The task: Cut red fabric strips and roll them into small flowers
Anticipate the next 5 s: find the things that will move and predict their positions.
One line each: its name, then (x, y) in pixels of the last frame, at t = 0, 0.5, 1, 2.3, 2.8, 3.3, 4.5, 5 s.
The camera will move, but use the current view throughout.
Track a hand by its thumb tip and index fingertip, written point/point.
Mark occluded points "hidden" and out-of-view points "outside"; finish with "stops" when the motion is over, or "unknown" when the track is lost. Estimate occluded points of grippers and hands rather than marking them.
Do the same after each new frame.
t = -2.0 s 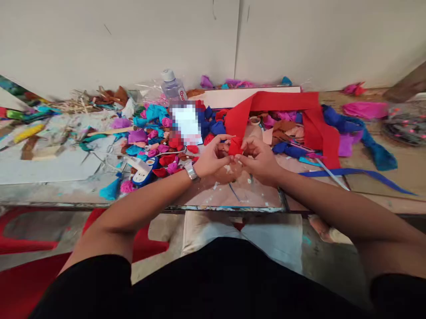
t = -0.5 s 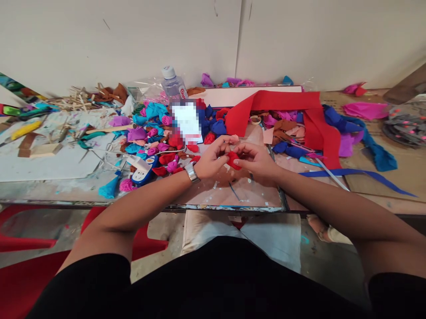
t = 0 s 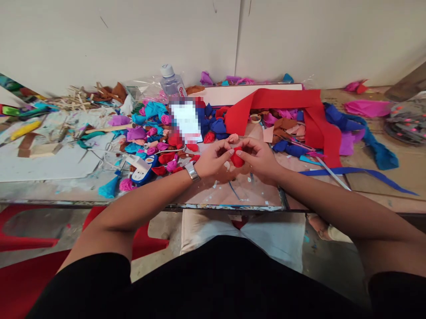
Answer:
small rolled red fabric flower: (238, 159) (237, 160) (237, 159) (235, 159) (232, 156) (231, 156) (228, 152) (229, 154)
left hand: (237, 151)/(230, 154) (238, 153)/(233, 158) (237, 152)/(234, 156) (239, 154)/(236, 155) (240, 154)/(236, 158) (237, 156)/(232, 161) (239, 159)/(233, 154) (241, 161)/(236, 156)

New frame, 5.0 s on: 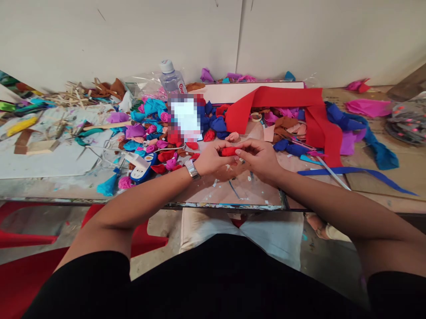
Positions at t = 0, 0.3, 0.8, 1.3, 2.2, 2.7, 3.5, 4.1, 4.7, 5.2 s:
left hand: (241, 160)/(236, 155) (241, 153)/(239, 152) (238, 152)/(237, 148) (238, 153)/(238, 148) (235, 153)/(234, 147) (235, 148)/(233, 147) (237, 148)/(234, 147) (238, 151)/(236, 147) (238, 152)/(237, 150) (236, 154)/(236, 147)

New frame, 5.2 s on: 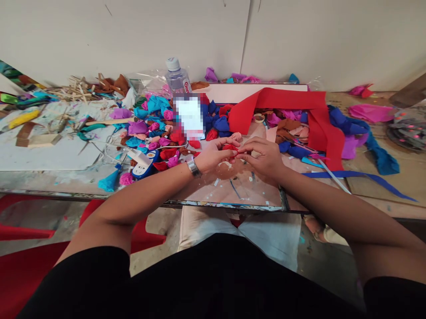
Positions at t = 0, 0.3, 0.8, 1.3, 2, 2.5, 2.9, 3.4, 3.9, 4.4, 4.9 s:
small rolled red fabric flower: (230, 150) (230, 148) (232, 146) (232, 146) (241, 149) (246, 146) stops
right hand: (237, 156)/(238, 154) (238, 154)/(238, 153) (239, 150)/(242, 150) (238, 154)/(240, 153) (237, 159)/(240, 137) (240, 154)/(245, 144) (240, 153)/(244, 146) (241, 151)/(247, 146) (239, 153)/(244, 146) (237, 153)/(242, 146) (237, 152)/(241, 141)

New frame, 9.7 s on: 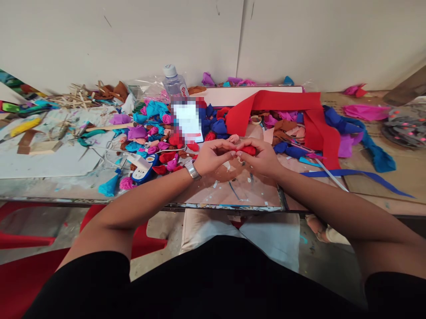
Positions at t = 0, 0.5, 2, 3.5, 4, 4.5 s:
right hand: (235, 153)/(237, 151) (237, 151)/(239, 151) (237, 157)/(238, 146) (237, 154)/(241, 145) stops

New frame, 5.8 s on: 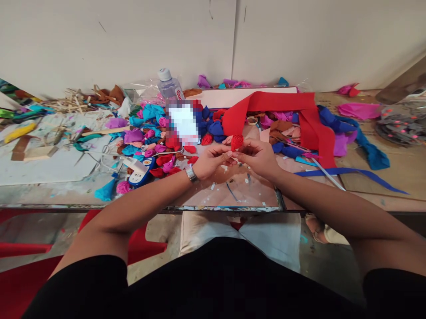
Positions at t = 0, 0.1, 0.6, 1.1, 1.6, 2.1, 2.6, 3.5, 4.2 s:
small rolled red fabric flower: (237, 143) (235, 144) (230, 146) (228, 148) (230, 147) (236, 146) (234, 140) hidden hidden
left hand: (234, 154)/(233, 155) (235, 155)/(235, 156) (235, 158)/(233, 141) (236, 156)/(233, 150) (236, 158)/(235, 150) (235, 156)/(234, 150) (241, 190)/(226, 187) (238, 201)/(224, 194) (237, 200)/(223, 193)
right hand: (231, 156)/(235, 151) (231, 158)/(235, 151) (235, 152)/(236, 150) (235, 152)/(234, 152) (235, 152)/(237, 155) (232, 151)/(238, 151) (231, 147)/(237, 148) (169, 161)/(166, 164) (194, 143)/(193, 145)

